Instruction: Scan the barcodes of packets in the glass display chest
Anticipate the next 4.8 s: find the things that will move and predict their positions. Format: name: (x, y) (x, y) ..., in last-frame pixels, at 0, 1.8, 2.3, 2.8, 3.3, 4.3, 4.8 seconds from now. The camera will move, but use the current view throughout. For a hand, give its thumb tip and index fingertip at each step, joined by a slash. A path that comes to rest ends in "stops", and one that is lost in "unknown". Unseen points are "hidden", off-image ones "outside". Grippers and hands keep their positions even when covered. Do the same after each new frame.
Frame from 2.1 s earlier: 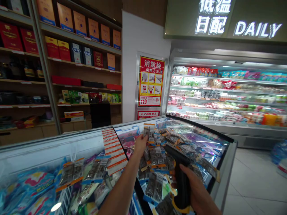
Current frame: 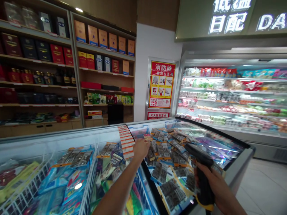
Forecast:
black and yellow barcode scanner: (203, 173) (164, 160) (175, 160) (207, 161) (187, 155) (160, 164) (165, 161)
orange-edged snack packet: (149, 146) (127, 135) (108, 147) (107, 149) stops
blue-edged snack packet: (160, 173) (160, 173) (160, 173) (161, 168) (159, 145) hidden hidden
clear packet of dark snacks: (173, 193) (173, 193) (173, 193) (175, 180) (170, 150) hidden hidden
left hand: (148, 143)/(145, 143) (121, 136)/(121, 135) (115, 144)/(112, 139) (176, 195)/(173, 168) (165, 153)/(164, 146) (134, 134)/(132, 133) (134, 135)/(132, 134)
right hand: (194, 163)/(194, 166) (165, 153)/(161, 150) (176, 153)/(173, 152) (208, 154)/(200, 148) (187, 147)/(183, 145) (155, 155)/(155, 160) (161, 153)/(160, 159)

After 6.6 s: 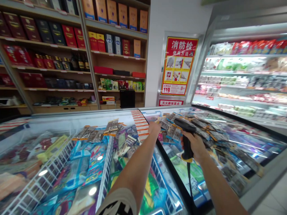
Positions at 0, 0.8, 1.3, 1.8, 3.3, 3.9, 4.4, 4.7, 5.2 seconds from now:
black and yellow barcode scanner: (187, 137) (180, 146) (181, 146) (175, 136) (199, 144) (189, 144) (185, 149) stops
orange-edged snack packet: (157, 124) (151, 118) (150, 120) (125, 121) (121, 128) stops
blue-edged snack packet: hidden hidden hidden hidden (170, 131) (161, 119) (157, 120) (154, 120) (154, 121)
left hand: (162, 124)/(157, 123) (150, 112)/(147, 114) (148, 113)/(146, 115) (127, 117)/(127, 117) (174, 133)/(171, 130) (162, 122)/(160, 120) unknown
right hand: (181, 132)/(184, 135) (174, 138)/(174, 144) (174, 137)/(175, 143) (168, 130)/(170, 135) (194, 135)/(196, 140) (185, 135)/(186, 141) (180, 138)/(180, 144) stops

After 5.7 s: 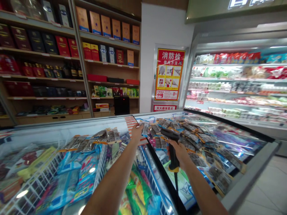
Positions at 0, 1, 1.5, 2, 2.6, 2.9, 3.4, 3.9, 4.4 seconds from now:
black and yellow barcode scanner: (172, 149) (191, 144) (190, 150) (179, 151) (181, 151) (181, 146) (182, 144) (183, 142) (185, 145)
blue-edged snack packet: (137, 130) (114, 137) (114, 137) (114, 137) (114, 137) (114, 137) hidden hidden hidden
orange-edged snack packet: hidden hidden (167, 135) (160, 129) (151, 122) (132, 123) (119, 132) (111, 134) (122, 135)
right hand: (168, 140)/(169, 147) (188, 137)/(188, 140) (188, 139)/(186, 144) (174, 141)/(174, 148) (177, 141)/(176, 147) (175, 136)/(178, 142) (177, 135)/(179, 140) (179, 134)/(180, 139) (182, 136)/(182, 141)

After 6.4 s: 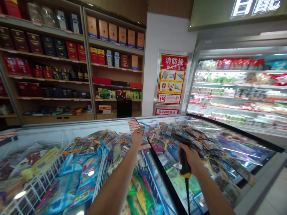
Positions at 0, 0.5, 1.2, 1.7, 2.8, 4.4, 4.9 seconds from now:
blue-edged snack packet: (143, 131) (121, 134) (131, 138) stops
orange-edged snack packet: (160, 140) (160, 140) (161, 140) (156, 130) (148, 132) hidden hidden
left hand: (141, 131)/(142, 129) (122, 133)/(121, 127) (161, 143)/(154, 139) (154, 134)/(151, 123) (146, 129)/(146, 126) (159, 134)/(154, 129) (154, 125)/(154, 124)
right hand: (179, 144)/(181, 150) (178, 140)/(180, 146) (184, 142)/(185, 148) (183, 144)/(185, 150) (177, 145)/(178, 152) (182, 144)/(183, 151) (176, 148)/(177, 156)

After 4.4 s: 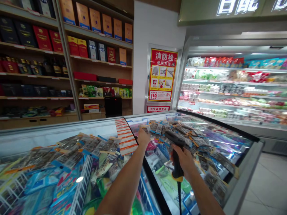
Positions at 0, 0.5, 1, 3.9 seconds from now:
black and yellow barcode scanner: (177, 154) (171, 160) (174, 157) (177, 155)
orange-edged snack packet: (145, 130) (145, 127) (143, 128) (110, 142)
blue-edged snack packet: (156, 127) (156, 127) (156, 127) (133, 126)
left hand: (148, 133)/(143, 128) (143, 125)/(143, 123) (140, 126)/(141, 124) (130, 129)/(131, 129)
right hand: (172, 144)/(173, 151) (165, 149)/(166, 158) (170, 146)/(170, 154) (173, 144)/(173, 152)

